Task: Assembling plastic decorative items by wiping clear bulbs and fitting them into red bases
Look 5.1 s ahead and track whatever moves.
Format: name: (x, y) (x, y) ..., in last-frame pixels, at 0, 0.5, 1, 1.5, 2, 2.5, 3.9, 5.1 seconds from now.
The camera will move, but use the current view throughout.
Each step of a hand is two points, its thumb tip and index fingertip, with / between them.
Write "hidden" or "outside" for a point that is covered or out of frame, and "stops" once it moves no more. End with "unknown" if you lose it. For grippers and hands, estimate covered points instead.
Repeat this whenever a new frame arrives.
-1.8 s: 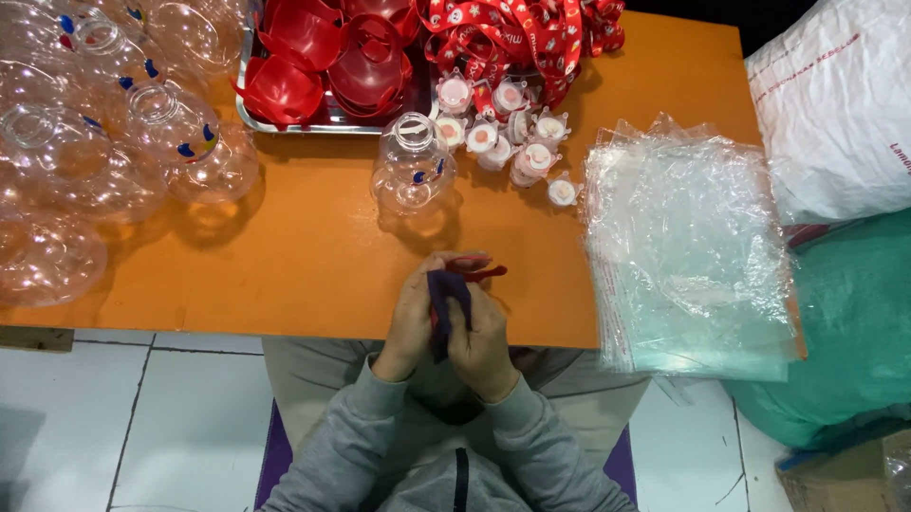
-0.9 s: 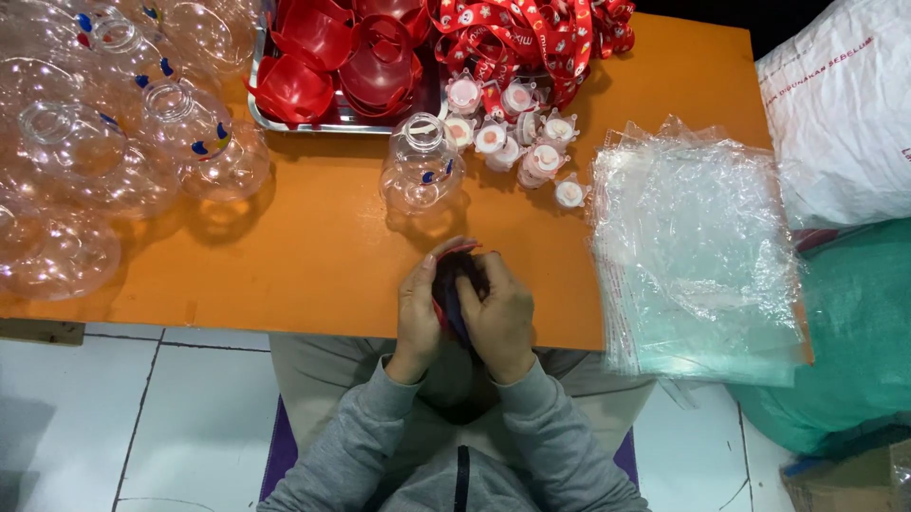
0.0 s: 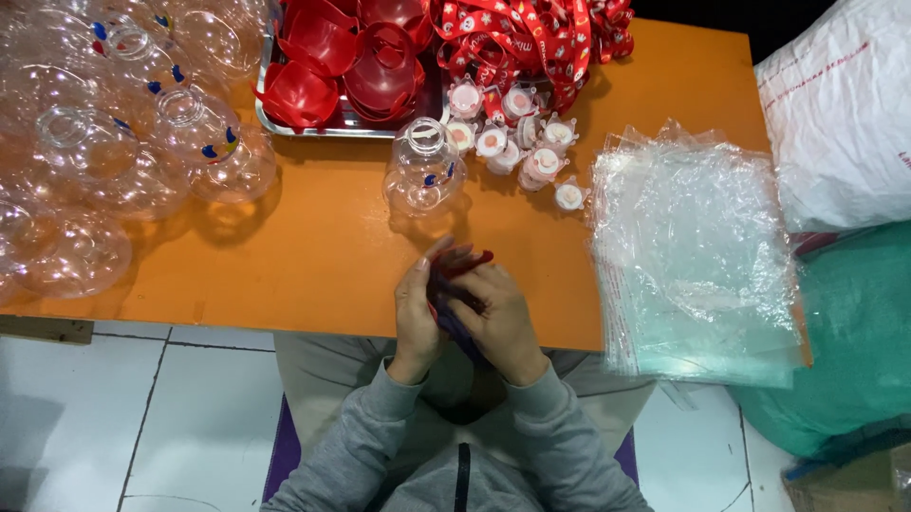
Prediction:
red plastic base: (450, 284) (452, 293) (453, 290) (450, 289) (441, 284) (457, 290) (455, 262) (446, 257)
dark blue cloth: (454, 302) (475, 289) (451, 298) (445, 300) (434, 273) (467, 278) (482, 242) (455, 215)
left hand: (426, 258)/(451, 235) (428, 259)/(450, 236) (430, 253)/(462, 239) (430, 252)/(461, 249) (423, 254)/(453, 246) (426, 257)/(453, 241) (444, 267)/(451, 275) (433, 262)/(441, 254)
right hand: (441, 287)/(441, 281) (477, 269)/(486, 266) (447, 285)/(446, 274) (444, 291)/(436, 277) (438, 291)/(426, 272) (489, 286)/(480, 279) (499, 272)/(480, 227) (461, 238)/(456, 201)

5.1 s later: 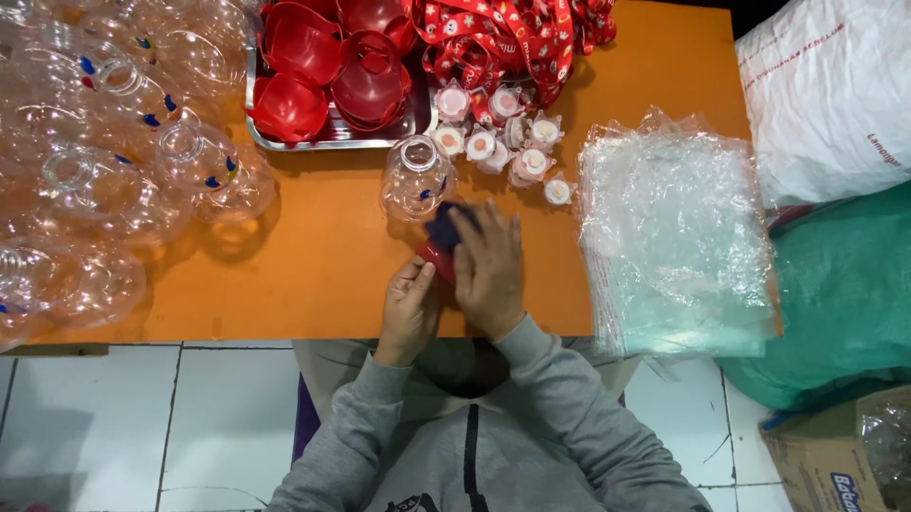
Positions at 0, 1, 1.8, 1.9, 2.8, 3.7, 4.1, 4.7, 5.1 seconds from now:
red plastic base: (443, 262) (428, 258) (421, 278) (420, 280) (459, 263) (432, 252) (446, 251) (447, 249) (460, 268)
dark blue cloth: (450, 228) (443, 280) (403, 283) (405, 276) (503, 249) (450, 242) (439, 273) (475, 266) (465, 272)
left hand: (431, 267)/(438, 259) (411, 261)/(432, 247) (388, 236)/(426, 249) (386, 244)/(420, 254) (433, 269)/(453, 257) (413, 258)/(436, 248) (407, 257)/(434, 251) (437, 263)/(462, 256) (452, 294)/(471, 291)
right hand: (457, 248)/(450, 213) (435, 293)/(433, 271) (400, 280)/(397, 265) (405, 273)/(400, 259) (492, 258)/(482, 242) (439, 280)/(431, 242) (429, 308)/(419, 272) (480, 249)/(471, 218) (465, 248)/(454, 237)

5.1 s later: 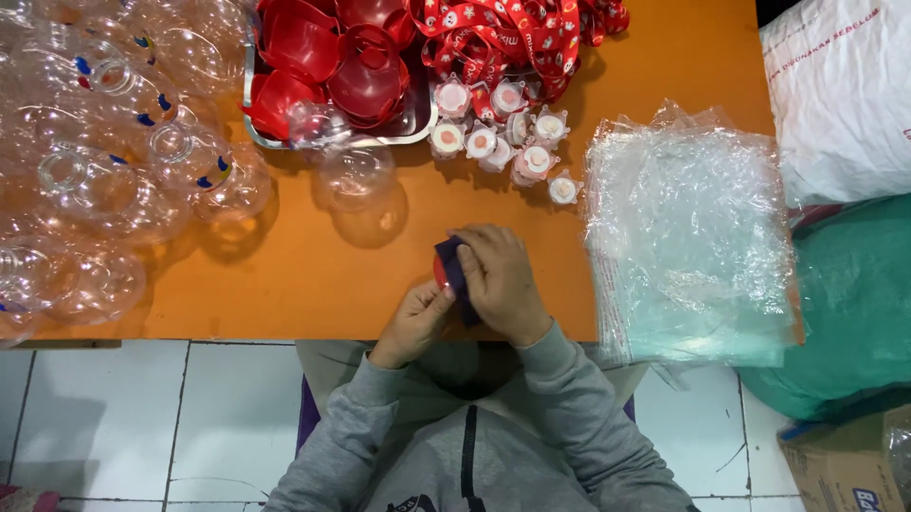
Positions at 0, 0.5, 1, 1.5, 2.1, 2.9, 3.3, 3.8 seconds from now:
red plastic base: (455, 270) (451, 307) (416, 286) (445, 258) (470, 247) (444, 254) (437, 252) (434, 258)
dark blue cloth: (457, 276) (514, 249) (456, 211) stops
clear plastic bulb bottle: (343, 161) (343, 161) (343, 161) (343, 161) (362, 206) (360, 238) (369, 240) (372, 238)
left hand: (447, 297)/(467, 294) (427, 293)/(444, 291) (396, 285)/(416, 279) (363, 205)/(308, 185) (418, 241)/(315, 190) (418, 275)/(335, 217) (433, 281)/(356, 211) (420, 255)/(373, 215)
right hand: (457, 250)/(447, 239) (523, 212)/(522, 236) (468, 223)/(454, 189) (462, 255)/(455, 245) (490, 246)/(487, 226) (465, 245)/(460, 241) (462, 246)/(449, 244) (454, 265)/(446, 257)

